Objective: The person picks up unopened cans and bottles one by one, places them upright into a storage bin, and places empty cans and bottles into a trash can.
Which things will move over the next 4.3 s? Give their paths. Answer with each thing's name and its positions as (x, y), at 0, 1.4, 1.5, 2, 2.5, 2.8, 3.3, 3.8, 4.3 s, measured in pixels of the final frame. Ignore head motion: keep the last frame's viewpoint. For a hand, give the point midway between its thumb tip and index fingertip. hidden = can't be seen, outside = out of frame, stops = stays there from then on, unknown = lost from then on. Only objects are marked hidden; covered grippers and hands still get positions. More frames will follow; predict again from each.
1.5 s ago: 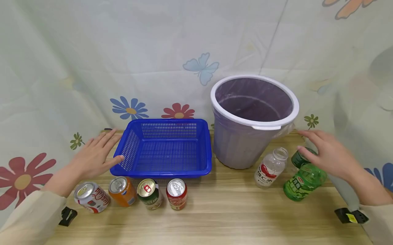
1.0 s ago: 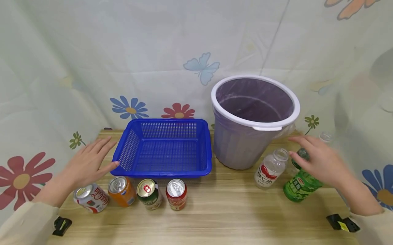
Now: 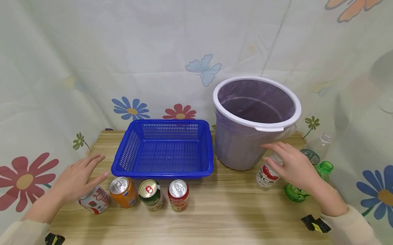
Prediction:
left hand: (112, 164) (110, 178) (110, 179) (109, 184) (108, 188) (108, 189) (106, 190) stops
right hand: (265, 152) (236, 157) (234, 156) (227, 155) (221, 154) (216, 153) (214, 150) stops

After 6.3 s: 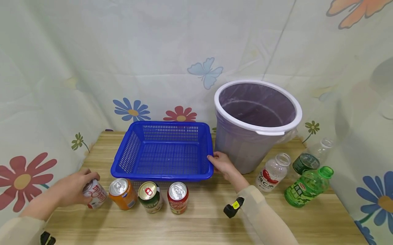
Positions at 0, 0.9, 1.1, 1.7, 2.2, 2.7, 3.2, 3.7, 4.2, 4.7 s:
white Coca-Cola can: (93, 194) (89, 180) (89, 175) (94, 162) (105, 156) (118, 151) (129, 147) (135, 148) (138, 148) (141, 148)
left hand: (103, 189) (100, 176) (100, 171) (104, 157) (113, 151) (127, 147) (137, 143) (144, 144) (146, 144) (149, 143)

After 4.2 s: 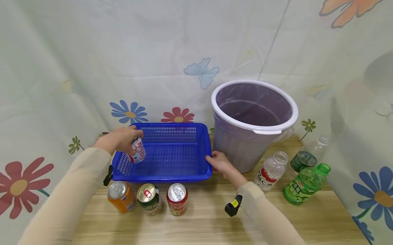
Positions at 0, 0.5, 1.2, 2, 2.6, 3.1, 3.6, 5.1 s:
white Coca-Cola can: (136, 150) (139, 150) (139, 150) (140, 151) (141, 152) (141, 150) (143, 147) (144, 142)
left hand: (144, 145) (147, 145) (148, 146) (149, 147) (149, 147) (150, 145) (150, 142) (152, 136)

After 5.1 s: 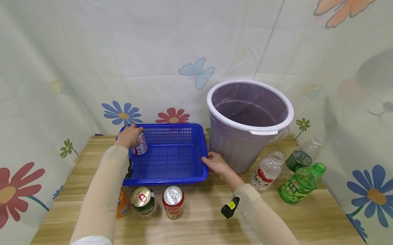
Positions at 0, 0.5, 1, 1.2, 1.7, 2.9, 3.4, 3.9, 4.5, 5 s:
left hand: (147, 137) (148, 135) (149, 132) (148, 129) (146, 128) (141, 142) (137, 156) (131, 170) (127, 188) (128, 196)

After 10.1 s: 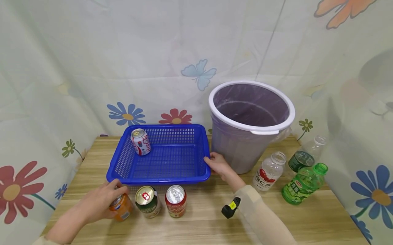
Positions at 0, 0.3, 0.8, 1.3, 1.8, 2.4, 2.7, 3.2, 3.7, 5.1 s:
orange soda can: (120, 206) (120, 205) (120, 203) (118, 200) (115, 194) (115, 182) (117, 177) (122, 173) (122, 167) (130, 161)
left hand: (129, 201) (129, 201) (128, 200) (127, 198) (123, 193) (121, 180) (122, 175) (127, 172) (127, 165) (138, 159)

